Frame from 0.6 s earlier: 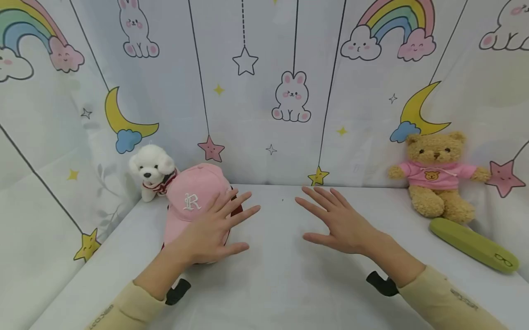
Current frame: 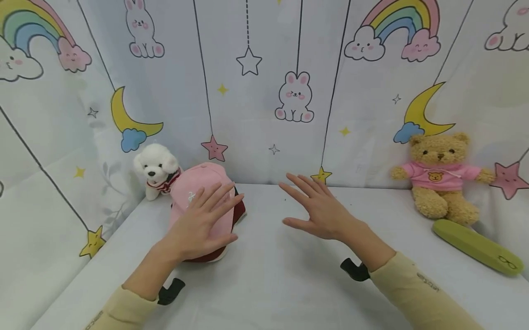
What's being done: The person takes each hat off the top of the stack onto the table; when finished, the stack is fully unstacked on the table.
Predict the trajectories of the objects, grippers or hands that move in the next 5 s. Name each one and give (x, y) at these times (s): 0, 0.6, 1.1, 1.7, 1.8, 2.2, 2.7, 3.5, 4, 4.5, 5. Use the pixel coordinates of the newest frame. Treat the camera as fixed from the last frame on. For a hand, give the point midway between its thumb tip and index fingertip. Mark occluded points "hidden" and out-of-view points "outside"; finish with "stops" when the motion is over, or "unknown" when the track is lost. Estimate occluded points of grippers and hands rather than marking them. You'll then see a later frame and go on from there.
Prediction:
right hand: (284, 203) (263, 191) (246, 183) (230, 176) (227, 175) (219, 176) (216, 179) (215, 180) (215, 179) (213, 173) (213, 161)

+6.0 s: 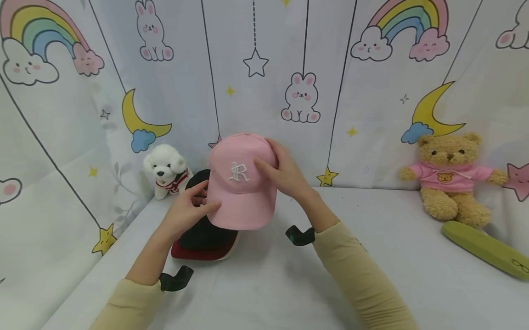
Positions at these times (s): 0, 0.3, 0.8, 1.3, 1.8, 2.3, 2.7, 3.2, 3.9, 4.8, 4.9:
pink baseball cap: (242, 180) (260, 183) (282, 193) (283, 204) (282, 210) (281, 212) (282, 212) (280, 212) (281, 213) (279, 207) (279, 206)
left hand: (215, 192) (234, 194) (259, 205) (262, 216) (265, 226) (264, 227) (264, 226) (258, 212) (234, 214) (197, 212) (194, 212)
right hand: (259, 149) (278, 153) (299, 166) (301, 180) (299, 187) (299, 189) (302, 189) (291, 193) (281, 203) (278, 199) (278, 198)

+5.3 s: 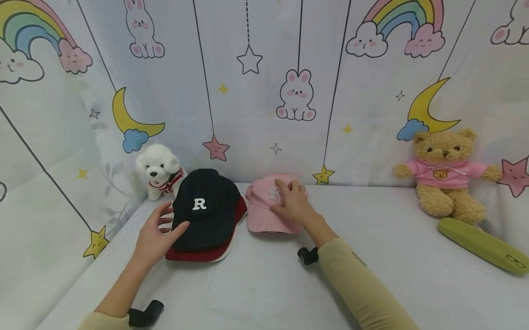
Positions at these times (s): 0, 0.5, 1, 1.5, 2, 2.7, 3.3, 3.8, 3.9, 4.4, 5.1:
black baseball cap: (206, 208) (206, 208) (206, 208) (206, 208) (204, 208) (203, 208) (201, 202) (202, 194) (204, 193) (210, 183) (239, 177)
left hand: (180, 212) (175, 218) (175, 221) (176, 222) (176, 224) (177, 226) (175, 219) (177, 209) (178, 207) (185, 197) (216, 188)
right hand: (274, 194) (270, 186) (239, 182) (222, 186) (219, 191) (217, 193) (215, 186) (216, 177) (217, 176) (225, 165) (254, 159)

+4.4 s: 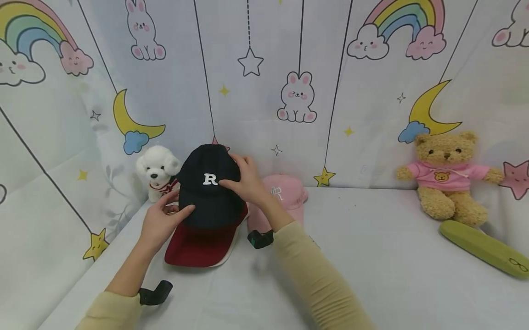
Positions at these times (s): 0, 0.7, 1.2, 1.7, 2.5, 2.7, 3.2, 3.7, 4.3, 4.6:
black baseball cap: (211, 185) (240, 178) (268, 175) (296, 176) (332, 184) (337, 188) (340, 200) (339, 208) stops
left hand: (185, 198) (216, 190) (244, 187) (272, 187) (313, 197) (319, 200) (320, 212) (321, 219) (318, 214) (312, 212)
right hand: (226, 167) (255, 160) (284, 158) (313, 161) (351, 168) (355, 172) (357, 185) (357, 193) (350, 195) (339, 202)

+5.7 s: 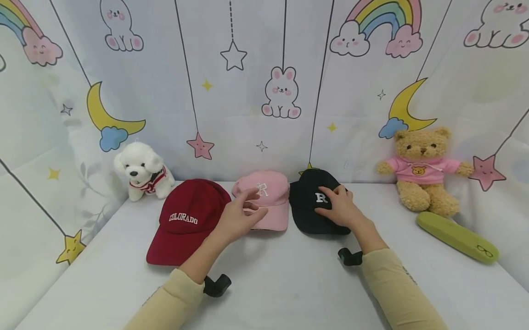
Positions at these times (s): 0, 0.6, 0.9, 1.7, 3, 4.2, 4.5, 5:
left hand: (264, 200) (246, 205) (233, 206) (198, 209) (162, 214) (153, 224) (152, 228) (156, 234)
right hand: (321, 199) (319, 198) (319, 197) (306, 188) (262, 179) (225, 182) (219, 183) (211, 187)

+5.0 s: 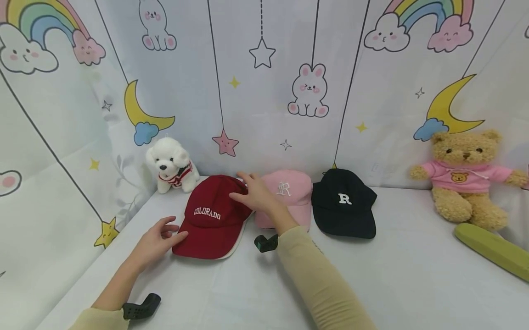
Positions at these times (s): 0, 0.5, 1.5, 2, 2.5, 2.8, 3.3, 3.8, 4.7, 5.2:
red Colorado baseball cap: (212, 216) (212, 216) (211, 217) (210, 217) (210, 217) (209, 217) (209, 217) (210, 213) (215, 198) (233, 189)
left hand: (181, 227) (182, 228) (182, 224) (182, 229) (183, 232) (183, 233) (183, 231) (183, 225) (183, 214) (200, 204)
right hand: (234, 185) (232, 188) (225, 192) (228, 194) (230, 196) (230, 197) (232, 197) (232, 191) (238, 171) (257, 164)

